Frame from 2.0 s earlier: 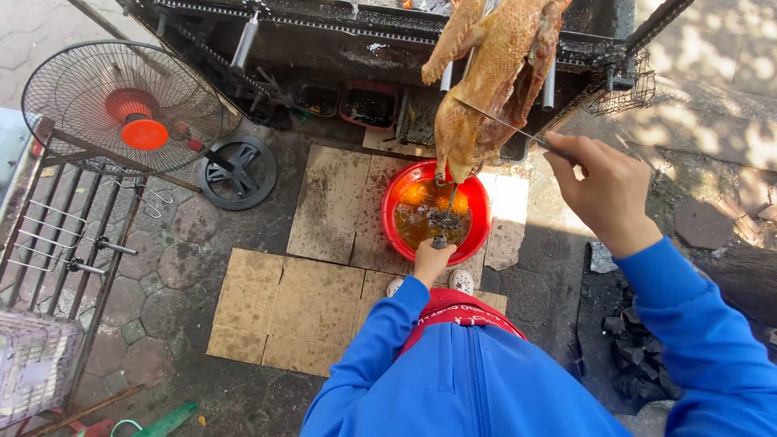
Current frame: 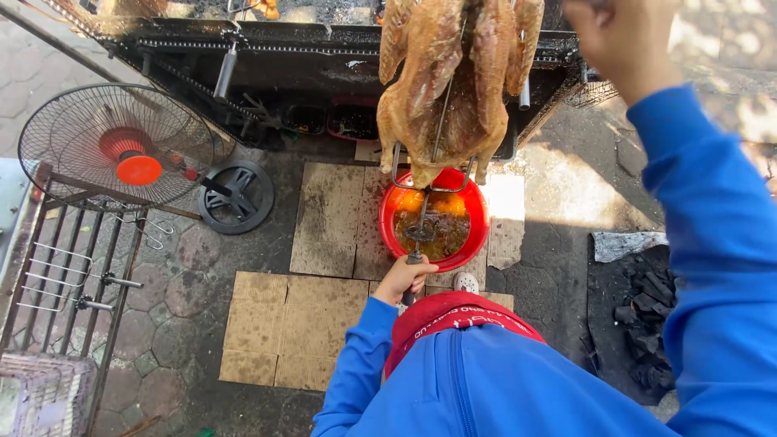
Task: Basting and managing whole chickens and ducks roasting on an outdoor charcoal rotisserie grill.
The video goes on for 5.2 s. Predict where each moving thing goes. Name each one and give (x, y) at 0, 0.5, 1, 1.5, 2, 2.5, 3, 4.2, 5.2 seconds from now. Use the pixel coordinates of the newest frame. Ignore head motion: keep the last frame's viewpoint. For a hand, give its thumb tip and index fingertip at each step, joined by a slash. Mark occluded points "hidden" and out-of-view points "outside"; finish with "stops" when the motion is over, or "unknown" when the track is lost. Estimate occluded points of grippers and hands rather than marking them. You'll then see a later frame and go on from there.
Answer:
whole duck on metal spit: (449, 91) (447, 88) (446, 88) (437, 90) (429, 93) (425, 91) (450, 75) (453, 76) (458, 90)
thin knife: hidden (531, 70) (510, 109) (515, 118) (505, 155) (552, 196) hidden (469, 159) (517, 121)
left hand: (434, 265)/(424, 267) (433, 274)/(417, 277) (429, 275)/(415, 277) (422, 270)/(412, 273) (423, 263)/(411, 267) (420, 248)/(413, 258) (418, 242)/(401, 247) (434, 239)/(413, 244) (438, 247)/(418, 250)

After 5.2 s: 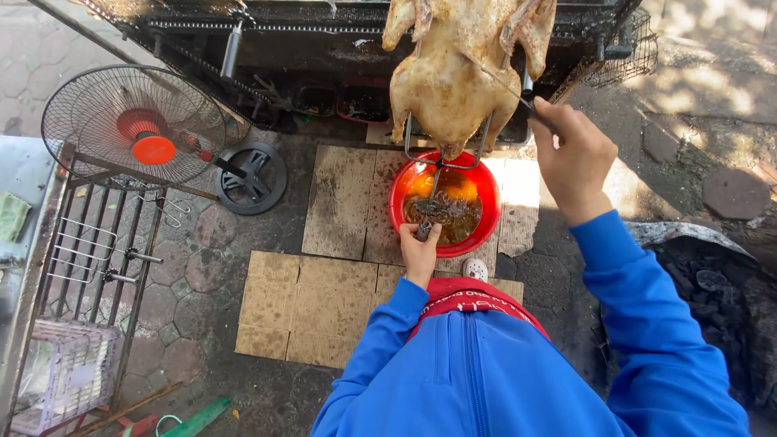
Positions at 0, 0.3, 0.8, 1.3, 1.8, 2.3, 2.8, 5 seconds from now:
whole duck on metal spit: (461, 63) (463, 64) (458, 67) (455, 67) (466, 71) (446, 71) (432, 64) outside
thin knife: (512, 92) (529, 130) (479, 156) (538, 132) (540, 153) (597, 131) (617, 78) hidden
left hand: (439, 227)/(419, 230) (442, 228)/(424, 231) (441, 227)/(422, 230) (437, 225)/(416, 229) (443, 230)/(430, 234) (438, 217)/(420, 219) (425, 254)/(406, 257) unknown
right hand: (528, 130)/(529, 122) (518, 150)/(519, 141) (503, 166)/(501, 159) (533, 148)/(535, 138) (539, 160)/(542, 151) (601, 148)/(613, 135) (638, 73)/(642, 67) (361, 70)/(370, 77)

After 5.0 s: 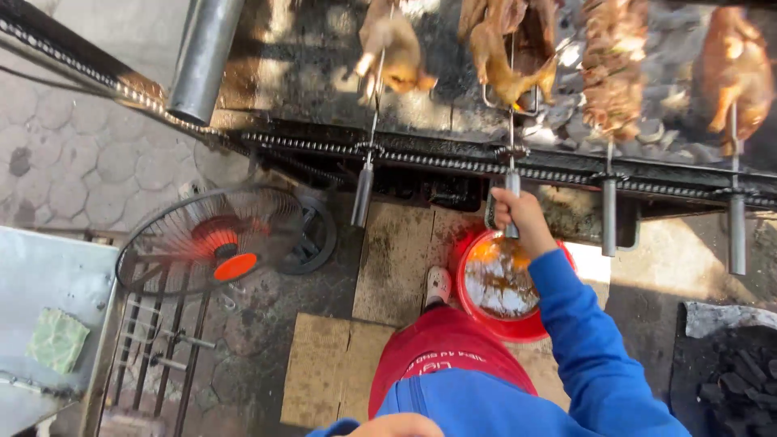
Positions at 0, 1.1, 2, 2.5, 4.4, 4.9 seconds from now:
whole duck on metal spit: (510, 42) hidden hidden (556, 32) stops
metal charcoal tongs: hidden hidden (353, 317) (631, 384) hidden hidden
right hand: (496, 189)/(507, 200) (353, 304)/(352, 299) (396, 352)/(397, 343) (618, 406)/(614, 402) unknown

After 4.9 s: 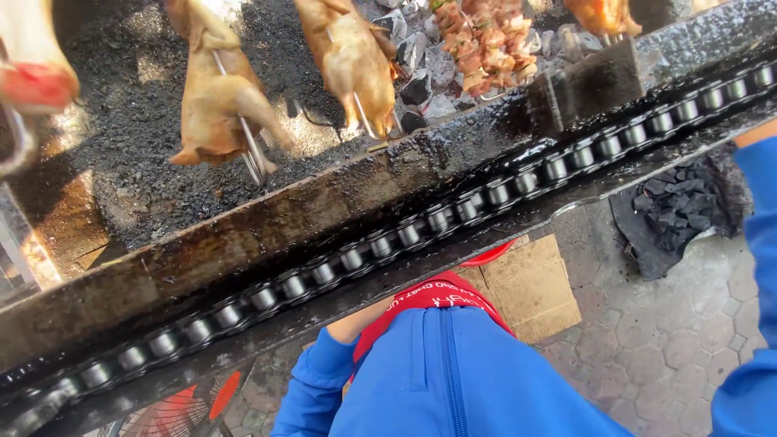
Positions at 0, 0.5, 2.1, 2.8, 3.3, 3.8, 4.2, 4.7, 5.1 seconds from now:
metal charcoal tongs: hidden hidden (691, 125) (637, 123) (636, 114) (582, 132) (529, 151) (503, 140) (508, 156)
left hand: (393, 274)/(392, 266) (405, 278)/(408, 263) (415, 265)/(414, 249) (426, 266)/(425, 250) (408, 269)/(406, 254) (424, 272)/(419, 258) (409, 285)/(406, 268) (400, 287)/(397, 270) (435, 233)/(425, 225)

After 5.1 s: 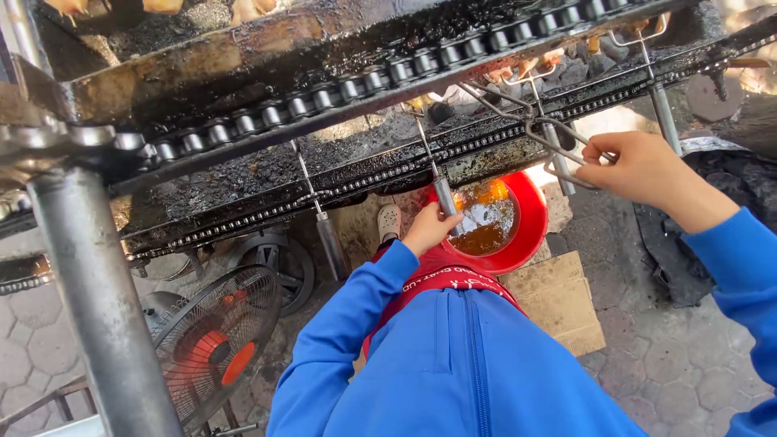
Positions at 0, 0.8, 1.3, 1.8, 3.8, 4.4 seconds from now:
metal charcoal tongs: (532, 126) (625, 128) (678, 129) (681, 107) (625, 186) (506, 111)
left hand: (459, 216)/(450, 211) (432, 236)/(437, 228) (420, 246)/(424, 235) (422, 240)/(425, 229) (430, 227)/(436, 221) (416, 237)/(421, 228)

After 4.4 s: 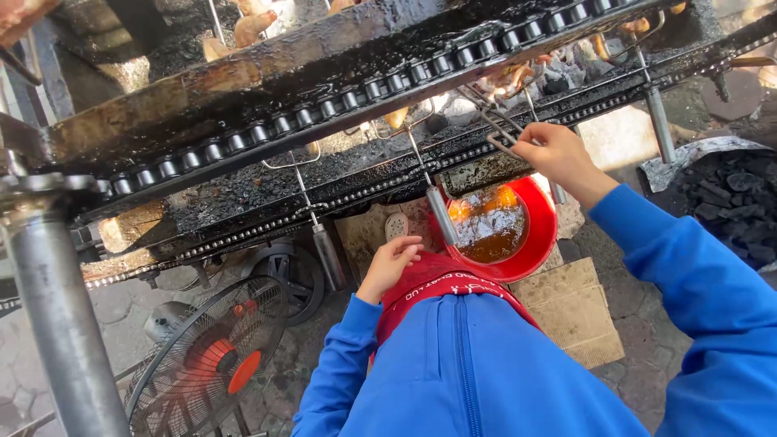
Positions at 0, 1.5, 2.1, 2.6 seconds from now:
metal charcoal tongs: (495, 121) (545, 130) (540, 142) (545, 129)
right hand: (520, 148)/(525, 154) (566, 143)/(580, 145) (537, 139)/(552, 132) (558, 128)/(587, 117)

